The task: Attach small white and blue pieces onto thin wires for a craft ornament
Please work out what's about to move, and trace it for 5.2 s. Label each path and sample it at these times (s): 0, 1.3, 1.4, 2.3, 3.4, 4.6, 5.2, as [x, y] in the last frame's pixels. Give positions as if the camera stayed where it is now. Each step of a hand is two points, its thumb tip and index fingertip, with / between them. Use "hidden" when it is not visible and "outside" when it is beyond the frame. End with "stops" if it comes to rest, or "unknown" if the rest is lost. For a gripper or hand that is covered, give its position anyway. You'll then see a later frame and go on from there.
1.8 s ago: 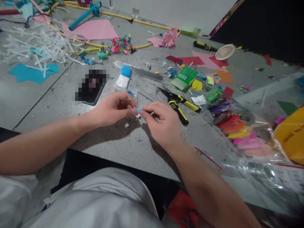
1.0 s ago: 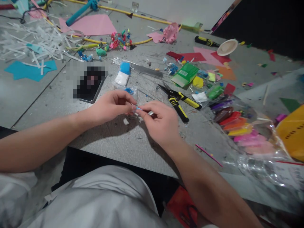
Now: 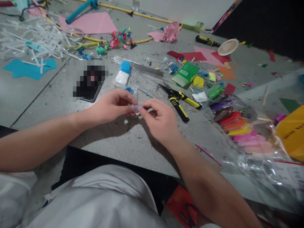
small light blue clay piece: [138, 108] [137, 112] [140, 115] [141, 107] [140, 103] [136, 107] [144, 104]
left hand: [140, 111]/[136, 105] [146, 108]/[137, 114] [146, 117]/[138, 115] [142, 110]/[138, 111] [147, 106]/[140, 110] [142, 111]/[140, 110] [143, 109]/[137, 112]
right hand: [141, 107]/[139, 107] [135, 114]/[139, 116] [136, 115]/[143, 117] [146, 104]/[148, 101] [142, 108]/[140, 107] [141, 108]/[137, 105] [153, 99]/[149, 99]

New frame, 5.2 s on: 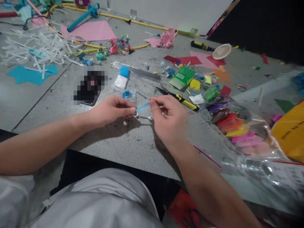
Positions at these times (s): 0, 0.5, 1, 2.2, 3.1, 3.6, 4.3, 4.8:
small light blue clay piece: [143, 107] [138, 110] [136, 111] [145, 106] [153, 103] [150, 99] [126, 120] [136, 111]
left hand: [142, 112]/[136, 114] [142, 115]/[137, 113] [142, 112]/[137, 113] [124, 101]/[123, 94] [87, 91]/[88, 80] [88, 79]/[86, 74] [136, 127]/[129, 128] [106, 76]/[103, 74]
right hand: [151, 102]/[147, 102] [140, 111]/[137, 108] [139, 111]/[136, 109] [144, 106]/[142, 103] [149, 102]/[147, 99] [149, 102]/[149, 96] [131, 123]/[127, 115] [136, 115]/[137, 117]

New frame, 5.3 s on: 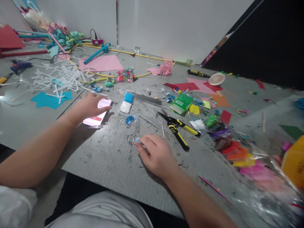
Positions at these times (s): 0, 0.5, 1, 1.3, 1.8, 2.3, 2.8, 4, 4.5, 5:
small light blue clay piece: [138, 141] [138, 140] [136, 141] [136, 142] [132, 144] [136, 143] [133, 145] [139, 146] [135, 147] [135, 148]
left hand: [110, 106]/[105, 99] [106, 109]/[101, 96] [102, 107]/[99, 97] [110, 106]/[109, 102] [135, 151]/[127, 153] [138, 155]/[122, 153] [137, 148]/[128, 154] [138, 153]/[128, 160] [144, 151]/[128, 155] [141, 154]/[131, 156]
right hand: [137, 145]/[139, 144] [140, 143]/[138, 138] [138, 144]/[137, 140] [136, 146]/[136, 144] [133, 150]/[133, 146] [141, 141]/[138, 136] [134, 147]/[131, 141] [144, 138]/[144, 137] [134, 148]/[134, 147] [136, 149]/[136, 148]

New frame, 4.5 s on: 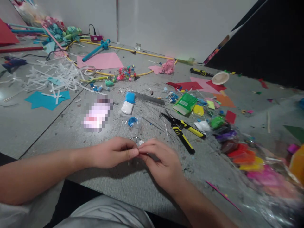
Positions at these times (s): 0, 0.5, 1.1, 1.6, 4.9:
small light blue clay piece: [139, 152] [139, 153] [143, 149] [143, 144] hidden
left hand: [149, 157]/[130, 160] [145, 159]/[134, 161] [133, 144]/[137, 142] [131, 132]/[128, 123] [150, 153]/[138, 149]
right hand: [138, 153]/[138, 152] [140, 156]/[141, 154] [140, 151]/[141, 149] [142, 148]/[141, 144] [147, 147]/[143, 142]

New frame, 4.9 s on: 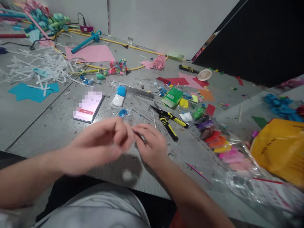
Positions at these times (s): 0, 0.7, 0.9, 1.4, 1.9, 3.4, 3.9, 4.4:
left hand: [135, 135]/[126, 135] [142, 135]/[128, 137] [140, 135]/[130, 131] [138, 139]/[133, 135] [139, 134]/[130, 137] [140, 139]/[133, 141] [138, 130]/[129, 128] [137, 137]/[132, 134]
right hand: [135, 134]/[131, 130] [135, 133]/[133, 131] [140, 129]/[137, 125] [132, 136]/[132, 133] [143, 128]/[142, 126] [133, 136]/[131, 130] [142, 128]/[141, 123] [134, 136]/[129, 128]

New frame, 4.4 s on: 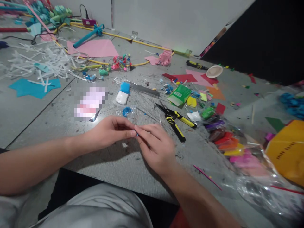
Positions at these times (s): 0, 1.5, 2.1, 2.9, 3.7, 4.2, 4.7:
small light blue clay piece: [137, 134] [137, 131] [139, 132] [139, 128] [140, 131] [135, 130] [136, 133]
left hand: [143, 138]/[136, 134] [137, 131]/[137, 134] [137, 139]/[133, 138] [142, 136]/[131, 138] [145, 138]/[130, 142] [138, 137]/[137, 134] [140, 137]/[134, 133]
right hand: [139, 136]/[134, 127] [137, 135]/[137, 134] [147, 127]/[147, 124] [147, 125]/[147, 126] [147, 125]/[145, 124] [138, 137]/[136, 136] [136, 137]/[136, 134]

